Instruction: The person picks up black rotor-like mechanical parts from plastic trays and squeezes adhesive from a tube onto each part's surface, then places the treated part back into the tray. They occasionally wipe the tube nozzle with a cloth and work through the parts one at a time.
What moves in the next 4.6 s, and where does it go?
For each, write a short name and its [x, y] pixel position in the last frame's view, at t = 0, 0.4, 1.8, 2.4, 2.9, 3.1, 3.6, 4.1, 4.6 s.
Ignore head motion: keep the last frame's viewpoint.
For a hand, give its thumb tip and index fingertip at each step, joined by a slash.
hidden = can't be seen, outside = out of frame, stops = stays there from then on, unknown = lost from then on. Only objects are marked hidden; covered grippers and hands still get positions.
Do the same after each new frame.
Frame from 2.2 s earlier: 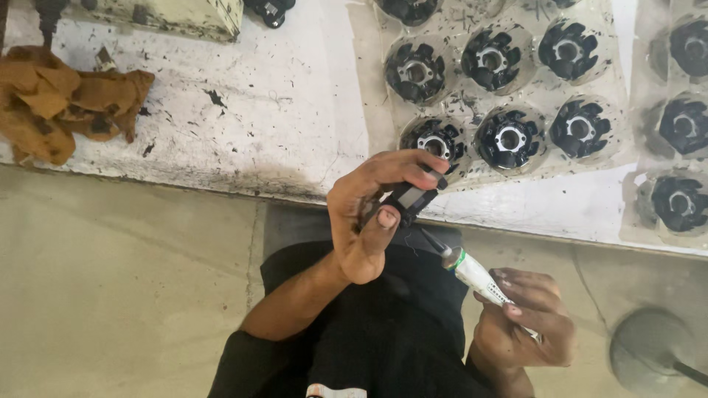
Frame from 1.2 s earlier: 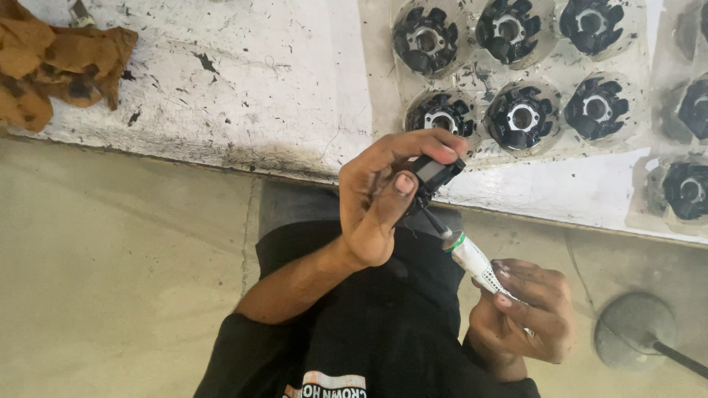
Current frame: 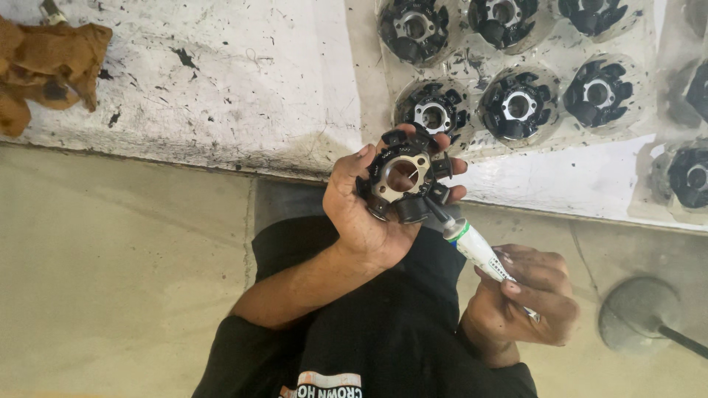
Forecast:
adhesive tube: [476, 249] [556, 225] [576, 145] [535, 259] [491, 310] [488, 309] [486, 285] [482, 277] [496, 280]
black rotor part: [403, 175] [447, 97] hidden hidden hidden hidden hidden hidden hidden
black rotor part: hidden hidden hidden [405, 141] [414, 233] [423, 249] [435, 226] [435, 197] [400, 197]
left hand: [362, 148]/[411, 133] [416, 61]/[466, 55] unknown
right hand: [492, 246]/[522, 279] [561, 238]/[600, 260] [569, 158]/[595, 179] [541, 287]/[582, 288] [508, 315]/[557, 353] [508, 309]/[548, 352] [521, 294]/[534, 330] [506, 287]/[525, 320] [508, 288]/[547, 327]

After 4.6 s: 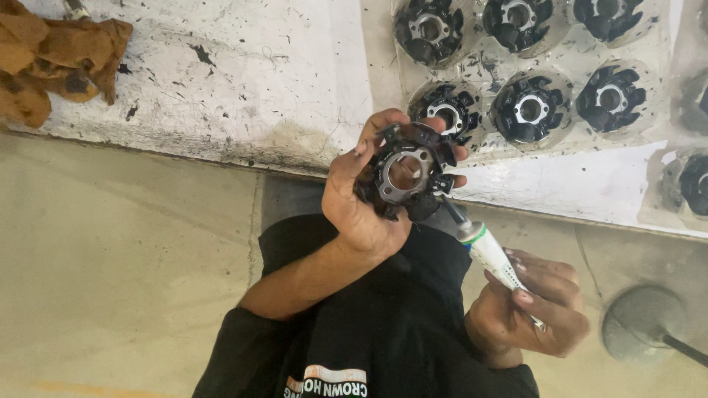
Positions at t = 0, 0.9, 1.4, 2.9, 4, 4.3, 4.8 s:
adhesive tube: [488, 251] [479, 253] [539, 268] [614, 187] outside outside outside
black rotor part: [405, 172] [405, 178] [389, 174] [317, 159] outside outside outside
left hand: [362, 146]/[406, 133] [366, 148]/[411, 137] [340, 146]/[390, 131] [276, 135]/[310, 118] outside outside outside
right hand: [497, 257]/[531, 290] [494, 256]/[530, 290] [553, 283]/[598, 305] [603, 196]/[594, 175] outside outside outside

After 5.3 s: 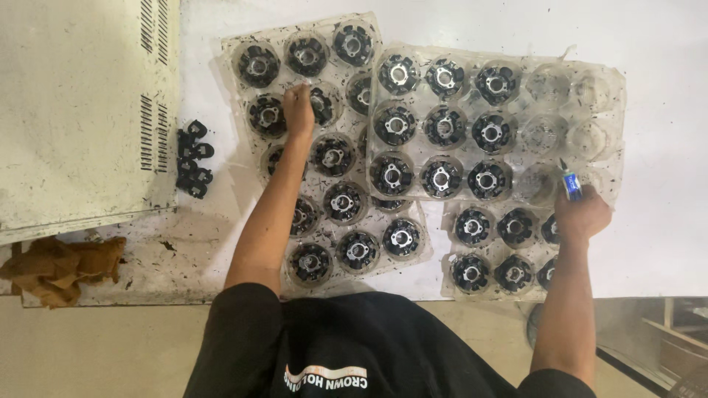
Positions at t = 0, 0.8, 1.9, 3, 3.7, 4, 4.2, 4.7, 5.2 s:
adhesive tube: [572, 185] [574, 185] [419, 92] [428, 184] [450, 231] [418, 225] [373, 240] [188, 271] [53, 313]
black rotor part: [316, 106] [335, 114] hidden hidden hidden hidden hidden hidden hidden
partly filled clear plastic tray: [492, 130] [504, 134] [359, 147] [329, 152] [382, 173] [387, 174] [390, 178] [365, 185] [365, 185]
full clear plastic tray: [332, 156] [332, 156] [332, 156] [331, 162] [379, 182] [385, 184] [390, 186] [359, 198] [359, 198]
stained orange cloth: [62, 269] [62, 269] [62, 269] [62, 269] [62, 269] [62, 269] [62, 269] [81, 254] [119, 245]
left hand: [306, 67]/[308, 70] [398, 127]/[387, 112] [353, 278]/[333, 269] [276, 189]/[260, 184] [329, 207]/[312, 189] [322, 230]/[298, 211] [289, 264]/[273, 245] [30, 305]/[17, 292] [9, 289]/outside
right hand: [559, 178]/[575, 191] [555, 186]/[585, 182] [436, 79]/[427, 65] [409, 178]/[418, 194] [441, 229]/[456, 232] [400, 230]/[411, 232] [353, 253]/[366, 249] [171, 286]/[188, 277] [35, 332]/[60, 313]

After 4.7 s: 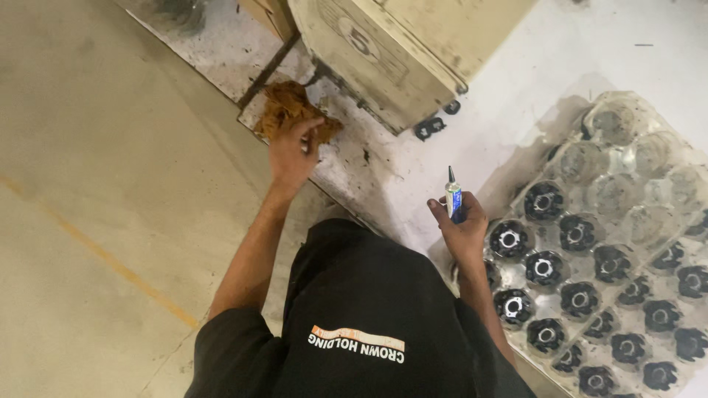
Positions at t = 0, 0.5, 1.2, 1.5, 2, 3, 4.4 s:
adhesive tube: [455, 201] [334, 155] [280, 135] [278, 137] [287, 123] [300, 131] [290, 142]
stained orange cloth: [292, 111] [296, 117] [288, 112] [297, 105] [292, 100] [294, 82] [302, 100]
left hand: [317, 136]/[322, 120] [279, 106]/[266, 100] [260, 118]/[262, 111] [261, 116]/[265, 112] [252, 96]/[250, 91] [251, 94]/[247, 88] [258, 88]/[256, 83]
right hand: [432, 203]/[444, 205] [314, 159]/[333, 158] [266, 134]/[283, 128] [263, 137]/[280, 132] [295, 147]/[307, 129] [334, 143]/[331, 141] [302, 170]/[300, 166]

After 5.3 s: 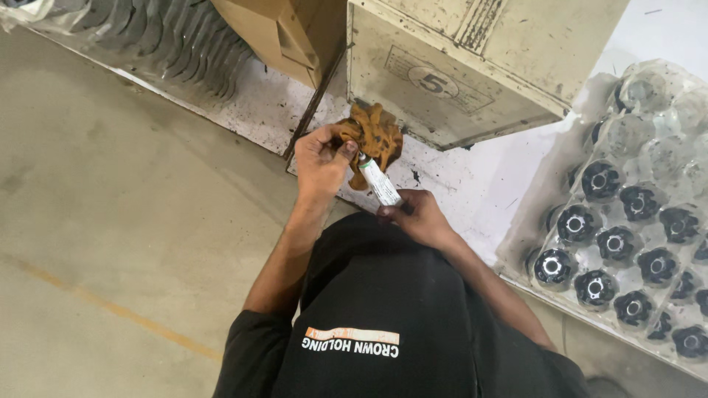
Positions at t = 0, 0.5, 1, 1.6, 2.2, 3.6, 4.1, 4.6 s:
stained orange cloth: [372, 135] [364, 128] [367, 136] [366, 138] [374, 141] [383, 142] [382, 134] [387, 140]
right hand: [385, 209]/[383, 212] [388, 202]/[382, 209] [391, 207]/[382, 216] [387, 212]/[385, 217] [390, 205]/[386, 212] [394, 209]/[384, 216] [405, 209]/[403, 210] [411, 204]/[398, 211]

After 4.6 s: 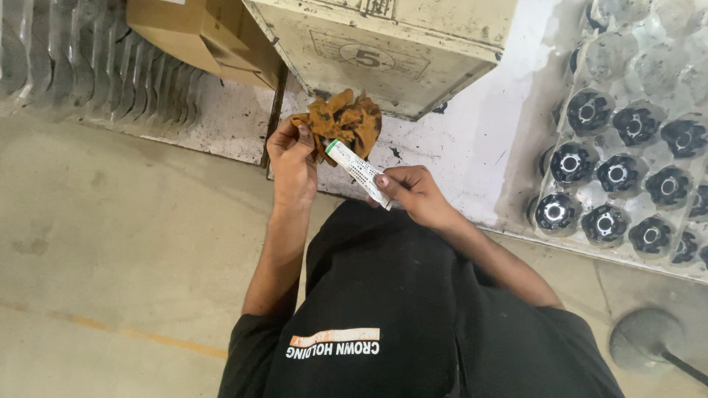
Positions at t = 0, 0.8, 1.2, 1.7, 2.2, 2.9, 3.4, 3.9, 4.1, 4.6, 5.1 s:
adhesive tube: [357, 169] [349, 164] [350, 162] [358, 176] [366, 171] [389, 156] [405, 156] [405, 164] [407, 163] [473, 171] [649, 179]
stained orange cloth: [343, 124] [339, 108] [342, 101] [364, 118] [363, 113] [375, 102] [376, 129] [381, 138] [384, 142] [417, 170] [448, 140]
left hand: [306, 125]/[313, 120] [298, 110]/[304, 111] [301, 108]/[304, 100] [318, 105]/[332, 106] [317, 107]/[323, 105] [355, 119]/[350, 114] [353, 132]/[350, 129] [356, 145]/[359, 134] [361, 146]/[363, 132] [388, 152]/[384, 133] [436, 141]/[420, 138]
right hand: [380, 182]/[372, 191] [375, 205]/[381, 200] [376, 195]/[389, 185] [377, 216]/[360, 212] [377, 232]/[371, 209] [406, 173]/[396, 155] [417, 170]/[424, 148] [410, 179]/[418, 158] [415, 181]/[420, 158] [482, 181]/[483, 163] [655, 194]/[650, 174]

